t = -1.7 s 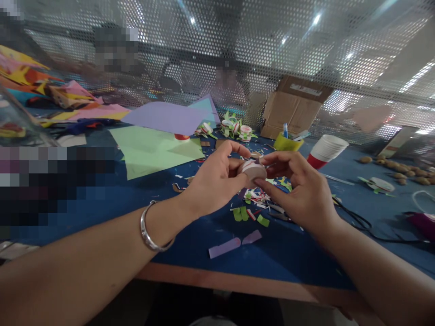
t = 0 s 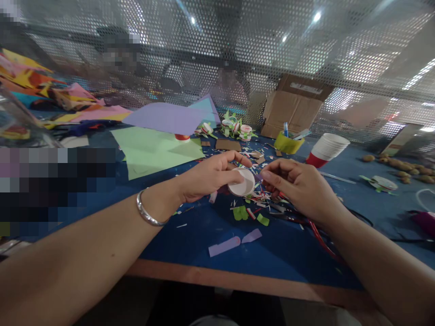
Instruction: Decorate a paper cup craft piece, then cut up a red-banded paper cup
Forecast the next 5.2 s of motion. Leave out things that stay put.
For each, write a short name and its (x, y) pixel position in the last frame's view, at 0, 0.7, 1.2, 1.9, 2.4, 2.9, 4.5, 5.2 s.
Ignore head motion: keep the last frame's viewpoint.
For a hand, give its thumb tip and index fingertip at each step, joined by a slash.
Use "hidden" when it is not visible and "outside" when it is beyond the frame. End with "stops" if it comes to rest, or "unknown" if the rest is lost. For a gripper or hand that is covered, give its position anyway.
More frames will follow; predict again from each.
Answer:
white paper cup craft piece: (242, 182) (241, 179) (246, 166) (231, 154) (235, 161) (239, 166) (230, 160) (229, 164)
blue hot glue gun: hidden hidden (305, 171) (305, 171) (305, 171) (305, 171) (307, 161) (337, 152)
left hand: (246, 179)/(251, 167) (244, 175)/(246, 162) (244, 164)/(241, 153) (229, 150)/(223, 143) (232, 154)/(228, 150) (243, 165)/(232, 153) (235, 154)/(232, 153) (231, 159)/(232, 161)
right hand: (261, 173)/(263, 180) (255, 183)/(258, 171) (249, 185)/(258, 179) (271, 169)/(271, 167) (280, 159)/(279, 158) (313, 174)/(317, 176) (313, 161)/(317, 171) (339, 147)/(327, 156)

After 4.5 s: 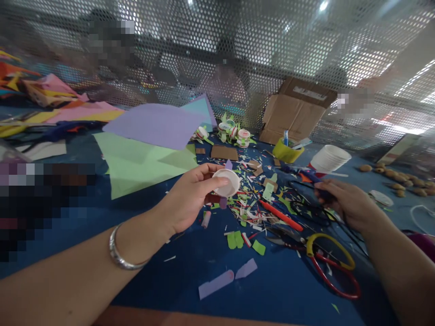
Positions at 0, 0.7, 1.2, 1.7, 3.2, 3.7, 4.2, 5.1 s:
white paper cup craft piece: (226, 183) (225, 187) (231, 183) (237, 185) (238, 188) (238, 189) (236, 189) (236, 196)
blue hot glue gun: (307, 178) (343, 181) (343, 190) (315, 207) (311, 215) (311, 216) (309, 216) (313, 212)
left hand: (232, 179)/(229, 174) (228, 182)/(229, 183) (226, 182)/(229, 181) (231, 184)/(238, 182) (234, 186)/(232, 179) (233, 187)/(230, 179) (233, 186)/(228, 176) (233, 184)/(232, 178)
right hand: (314, 180)/(318, 191) (349, 182)/(333, 184) (345, 193)/(336, 202) (292, 220)/(283, 215) (292, 227)/(280, 218) (294, 235)/(290, 219) (299, 232)/(289, 221) (291, 223)/(287, 226)

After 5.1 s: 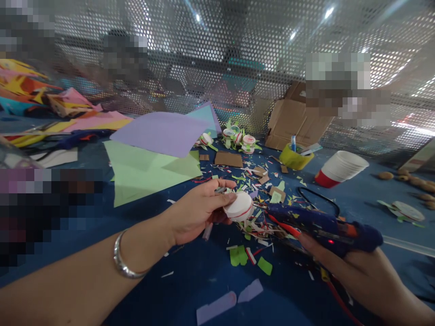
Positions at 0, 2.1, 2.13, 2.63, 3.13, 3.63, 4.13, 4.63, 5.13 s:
white paper cup craft piece: (239, 206) (232, 186) (230, 183) (234, 193) (231, 194) (234, 201) (235, 202) (235, 201) (238, 207)
blue hot glue gun: (328, 230) (327, 226) (327, 222) (333, 200) (326, 196) (317, 213) stops
small green paper piece: (264, 265) (264, 265) (264, 265) (264, 265) (264, 265) (264, 265) (262, 261) (250, 244) (249, 252)
left hand: (236, 193)/(236, 187) (226, 179)/(226, 174) (224, 178)/(224, 173) (228, 185)/(228, 179) (225, 185)/(228, 181) (227, 193)/(232, 185) (229, 195)/(234, 187) (230, 194)/(235, 188) (235, 198)/(238, 192)
right hand: (301, 240)/(297, 243) (303, 234)/(297, 240) (302, 231)/(298, 239) (316, 202)/(328, 218) (321, 196)/(329, 215) (269, 251)/(268, 249) (268, 258)/(264, 259) (249, 246)/(254, 241) (250, 254)/(258, 254)

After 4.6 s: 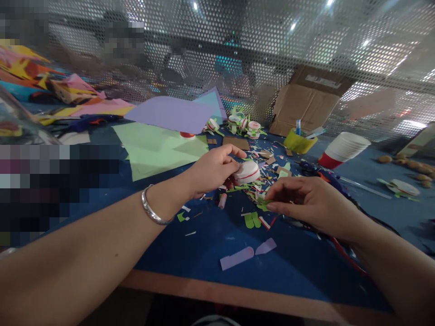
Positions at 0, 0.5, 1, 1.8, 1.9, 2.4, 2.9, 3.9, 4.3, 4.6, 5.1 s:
white paper cup craft piece: (247, 172) (250, 177) (251, 182) (257, 188) (257, 188) (258, 190) (257, 191) (255, 167) stops
small green paper piece: (263, 205) (263, 210) (254, 220) stops
left hand: (242, 165)/(246, 161) (247, 168)/(249, 164) (250, 171)/(251, 166) (259, 175)/(257, 168) (259, 175)/(256, 167) (260, 178)/(259, 167) (259, 179)/(257, 168) (254, 168)/(261, 167) (251, 164)/(250, 160) stops
right hand: (263, 205)/(266, 204) (265, 212)/(270, 214) (266, 209)/(272, 202) (267, 200)/(274, 186) (267, 201)/(273, 186) (266, 203)/(272, 185) (267, 203)/(268, 184) (276, 190)/(278, 191) (267, 215)/(264, 218) (258, 225)/(257, 219) (255, 226)/(258, 223)

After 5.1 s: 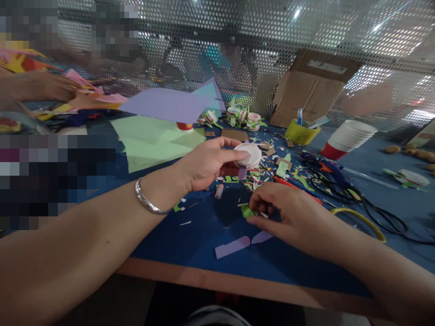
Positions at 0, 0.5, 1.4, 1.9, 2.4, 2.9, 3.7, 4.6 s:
white paper cup craft piece: (248, 156) (249, 157) (256, 164) (255, 164) (253, 163) (256, 167) (249, 178) (260, 175)
small green paper piece: (249, 212) (252, 198) (270, 175) (268, 174) (266, 176) (265, 182) hidden hidden
left hand: (249, 155)/(244, 147) (248, 154)/(245, 148) (252, 163)/(260, 158) (255, 163)/(260, 159) (253, 163)/(253, 157) (256, 167)/(250, 154) (257, 175)/(255, 160) (264, 175)/(256, 159)
right hand: (251, 216)/(254, 213) (260, 201)/(260, 207) (279, 176)/(273, 181) (275, 179)/(269, 179) (272, 181)/(272, 178) (272, 181)/(276, 180) (273, 173)/(273, 172) (270, 175)/(271, 168)

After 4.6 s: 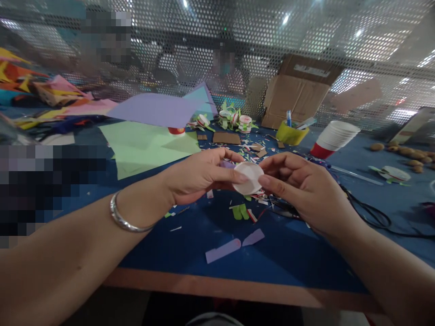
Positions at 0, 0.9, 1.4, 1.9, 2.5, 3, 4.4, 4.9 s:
white paper cup craft piece: (248, 177) (231, 159) (230, 157) (233, 162) (233, 168) (228, 166) stops
blue hot glue gun: (316, 163) (316, 163) (314, 168) (326, 144) hidden hidden (320, 151) (321, 151)
left hand: (251, 178)/(245, 162) (231, 158)/(227, 147) (229, 157)/(223, 145) (231, 164)/(228, 149) (231, 164)/(233, 146) (224, 163)/(231, 146) stops
right hand: (257, 178)/(259, 170) (317, 162)/(323, 166) (316, 171)/(327, 172) (327, 155)/(334, 154) (354, 131)/(343, 139) (305, 164)/(316, 178) (289, 181)/(293, 190) (290, 178)/(290, 186)

